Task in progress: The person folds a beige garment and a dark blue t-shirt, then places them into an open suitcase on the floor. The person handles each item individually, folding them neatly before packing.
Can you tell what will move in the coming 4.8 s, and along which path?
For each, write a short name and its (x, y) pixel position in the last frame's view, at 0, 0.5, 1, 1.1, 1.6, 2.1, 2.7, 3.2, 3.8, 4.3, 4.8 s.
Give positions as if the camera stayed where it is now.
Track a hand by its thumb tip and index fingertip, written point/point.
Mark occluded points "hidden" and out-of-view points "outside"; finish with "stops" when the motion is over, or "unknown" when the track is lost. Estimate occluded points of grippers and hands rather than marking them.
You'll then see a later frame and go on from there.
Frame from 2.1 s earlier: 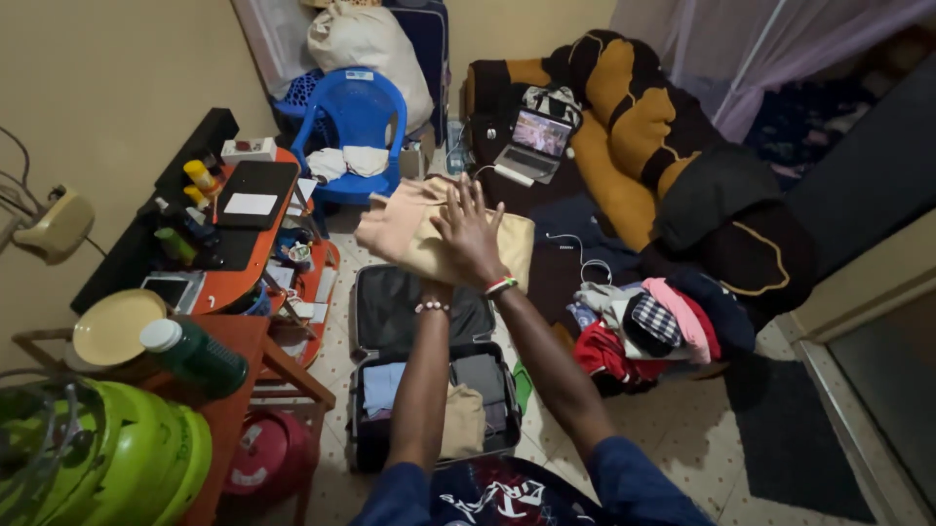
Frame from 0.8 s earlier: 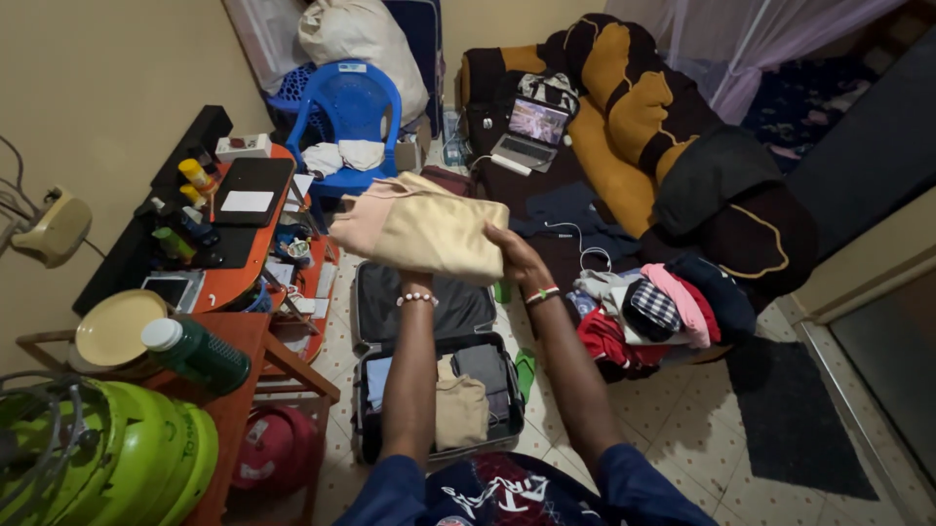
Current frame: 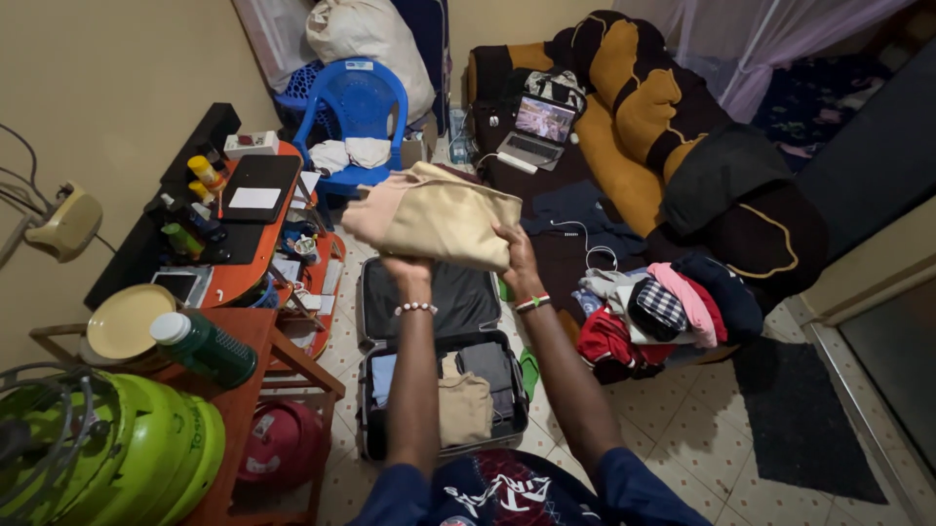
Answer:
folded beige garment with pinkish cuffs: (436, 219) (438, 212) (481, 223) (480, 224) (474, 232) (468, 218) (440, 219) (479, 229) (475, 273) (465, 328) (460, 334)
left hand: (373, 229)/(401, 205) (406, 226)/(414, 215) (448, 246)/(431, 235) (430, 246)/(399, 239) (501, 233)/(473, 188) (477, 221)/(458, 180) (442, 219)/(424, 192) (478, 208)/(471, 181) (464, 299)/(477, 298) (438, 327)/(446, 325) (429, 343)/(434, 343)
right hand: (496, 225)/(497, 212) (501, 231)/(495, 215) (477, 228)/(483, 213) (472, 230)/(484, 210) (451, 249)/(468, 211) (456, 222)/(467, 194) (448, 220)/(454, 196) (470, 218)/(470, 200) (492, 260)/(475, 258) (512, 310)/(495, 310) (497, 324)/(486, 328)

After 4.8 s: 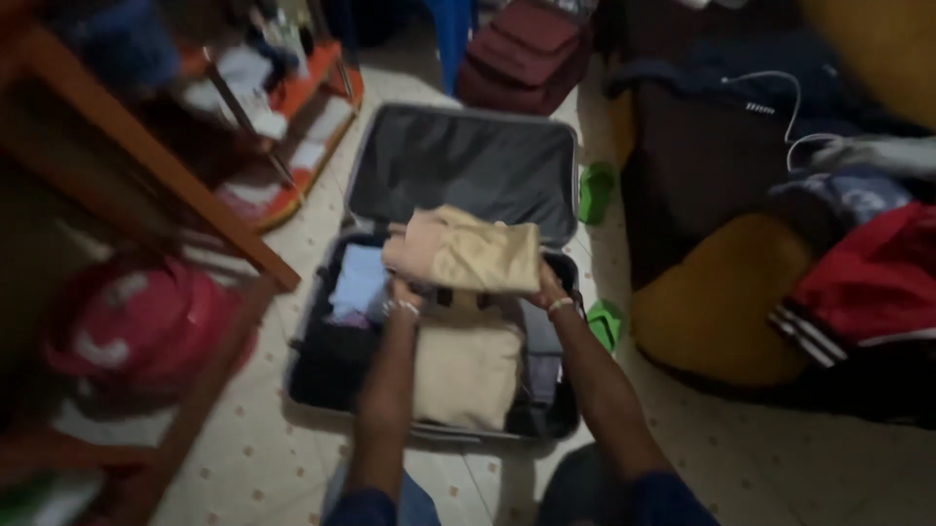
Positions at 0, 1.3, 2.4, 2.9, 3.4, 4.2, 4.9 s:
folded beige garment with pinkish cuffs: (465, 253) (500, 383) stops
left hand: (410, 260)/(420, 261) (531, 283)/(526, 245) outside unknown
right hand: (534, 247)/(513, 251) (530, 302)/(551, 258) unknown

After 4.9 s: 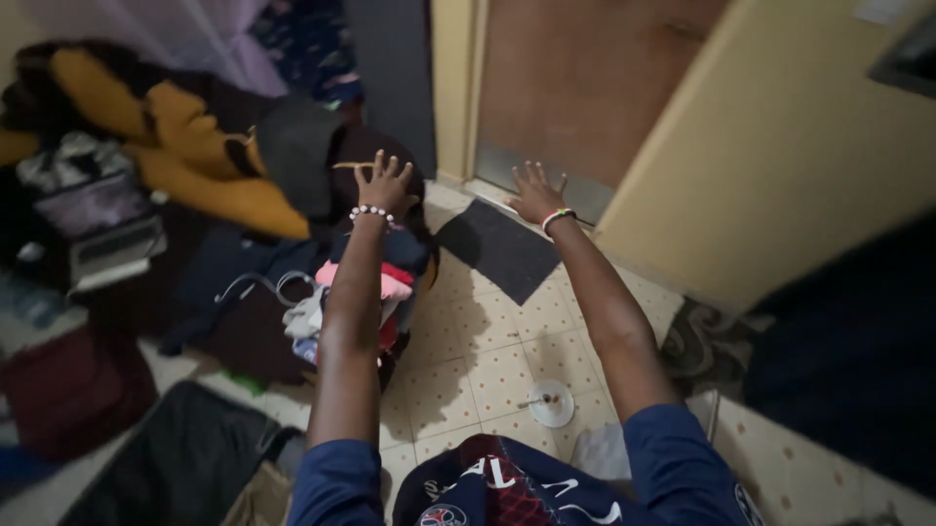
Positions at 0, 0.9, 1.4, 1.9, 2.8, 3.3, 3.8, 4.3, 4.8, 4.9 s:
dark blue top with pink print: (401, 251) (401, 251) (401, 251) (397, 249) (335, 189) (286, 186) (219, 296) (172, 403) (128, 413) (115, 418)
left hand: (416, 201)/(409, 164) (306, 224)/(284, 201) (321, 202)/(299, 187) (382, 204)/(381, 189) (321, 134)/(312, 117) (337, 147)/(303, 131) (167, 294)/(136, 313) (87, 475)/(96, 464) outside outside
right hand: (505, 203)/(514, 169) (368, 192)/(358, 164) (356, 174)/(339, 148) (379, 173)/(363, 150) (381, 180)/(382, 186) (301, 158)/(288, 169) (219, 245)/(206, 261) (132, 369)/(122, 389) (74, 385)/(65, 405) (60, 384)/(51, 403)

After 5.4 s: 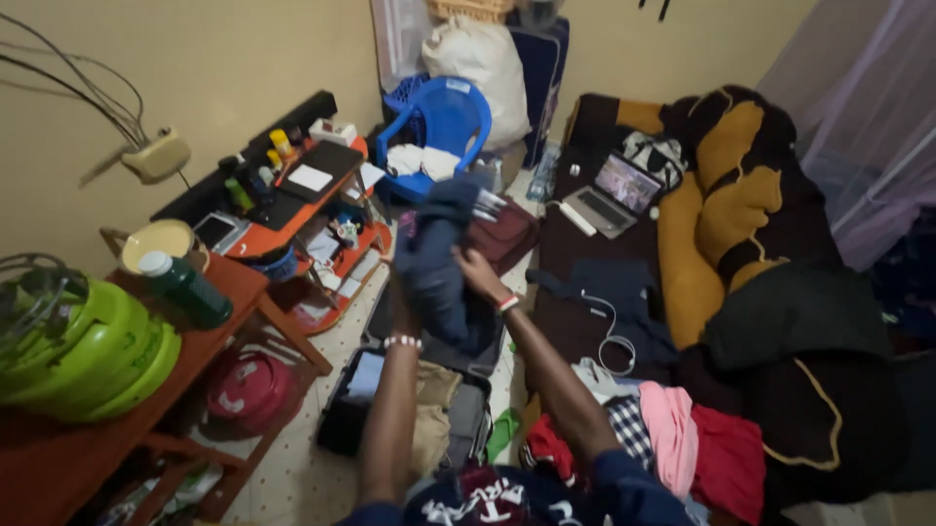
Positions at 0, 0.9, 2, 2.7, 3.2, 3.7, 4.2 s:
dark blue top with pink print: (443, 263) (384, 266) (378, 234) (374, 240) (368, 246) (362, 245) (378, 254)
left hand: (428, 261)/(421, 253) (402, 254)/(397, 247) (403, 228)/(402, 221) (413, 240)/(410, 232) (410, 244)/(408, 236) (395, 218)/(394, 210) (392, 212)/(393, 204)
right hand: (449, 257)/(451, 244) (415, 277)/(424, 222) (440, 298)/(441, 288) (413, 279)/(393, 285) (380, 263)/(380, 281) (399, 246)/(382, 247) (382, 289)/(384, 289)

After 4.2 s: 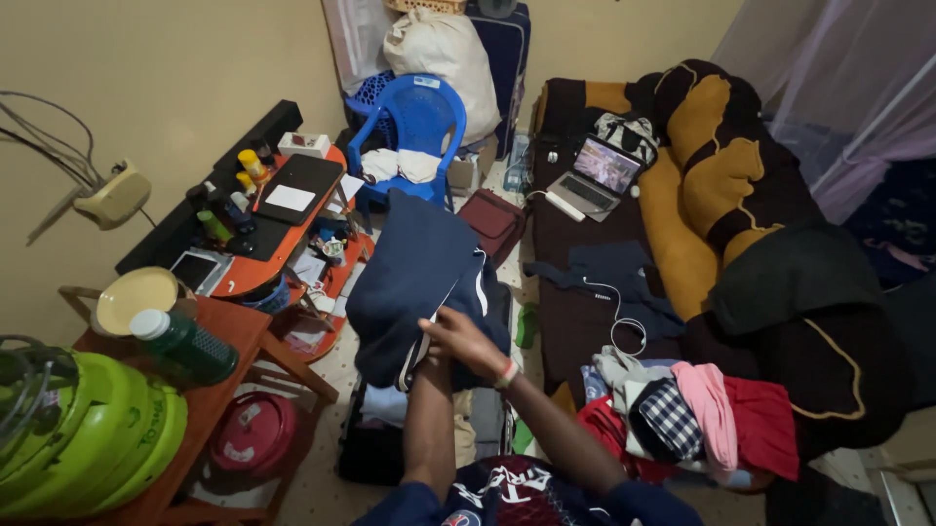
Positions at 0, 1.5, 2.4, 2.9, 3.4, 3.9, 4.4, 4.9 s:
dark blue top with pink print: (421, 285) (455, 353) (496, 456) (511, 403) (458, 354) (441, 289) (389, 331) (390, 324)
left hand: (424, 236)/(420, 226) (505, 363)/(495, 320) (497, 377)/(494, 384) (481, 348)/(493, 328) (414, 247)/(444, 203) (388, 242)/(421, 181) (355, 240)/(359, 211) (303, 289)/(328, 257)
right hand: (429, 322)/(428, 320) (474, 332)/(464, 320) (518, 449)/(510, 430) (571, 431)/(570, 410) (571, 410)/(577, 392) (511, 368)/(516, 347) (412, 456)/(419, 422) (558, 439)/(545, 398)

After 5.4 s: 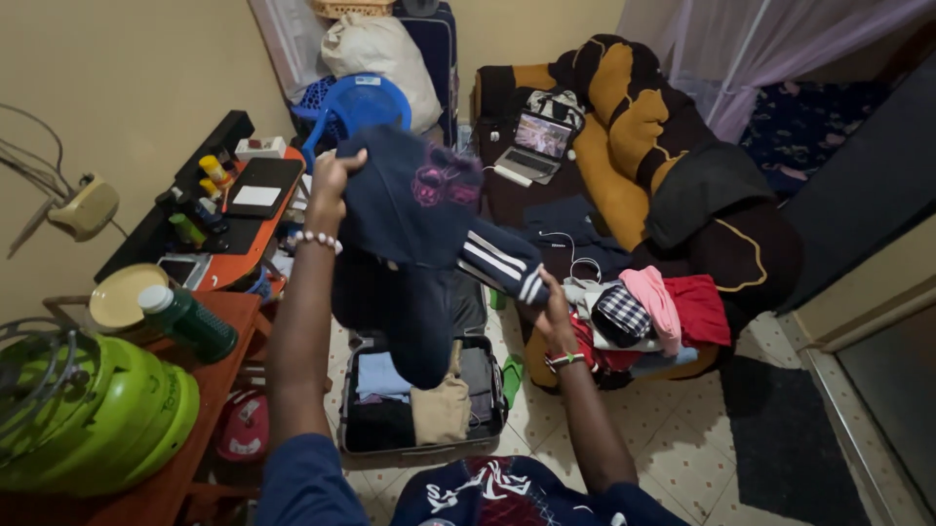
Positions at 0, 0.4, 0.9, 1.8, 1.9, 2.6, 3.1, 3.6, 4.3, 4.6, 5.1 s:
dark blue top with pink print: (409, 234) (436, 244) (469, 246) (460, 283) (458, 285) (432, 284) (442, 293) (461, 288) (488, 267) (483, 288) (498, 280)
left hand: (366, 152)/(368, 146) (440, 200)/(421, 196) (495, 261)/(495, 245) (472, 298)/(456, 281) (473, 298)/(457, 280) (465, 296)/(454, 277) (488, 314)/(480, 294) (499, 308)/(499, 295) (451, 242)/(436, 215) (510, 263)/(491, 230) (470, 265)/(441, 242)
right hand: (541, 271)/(526, 265) (495, 256)/(491, 252) (494, 251)/(481, 243) (405, 337)/(403, 290) (415, 327)/(414, 281) (508, 216)/(506, 220) (511, 294)/(494, 303) (501, 282)/(472, 289) (514, 264)/(486, 268) (513, 270)/(485, 274) (519, 276)/(493, 280)

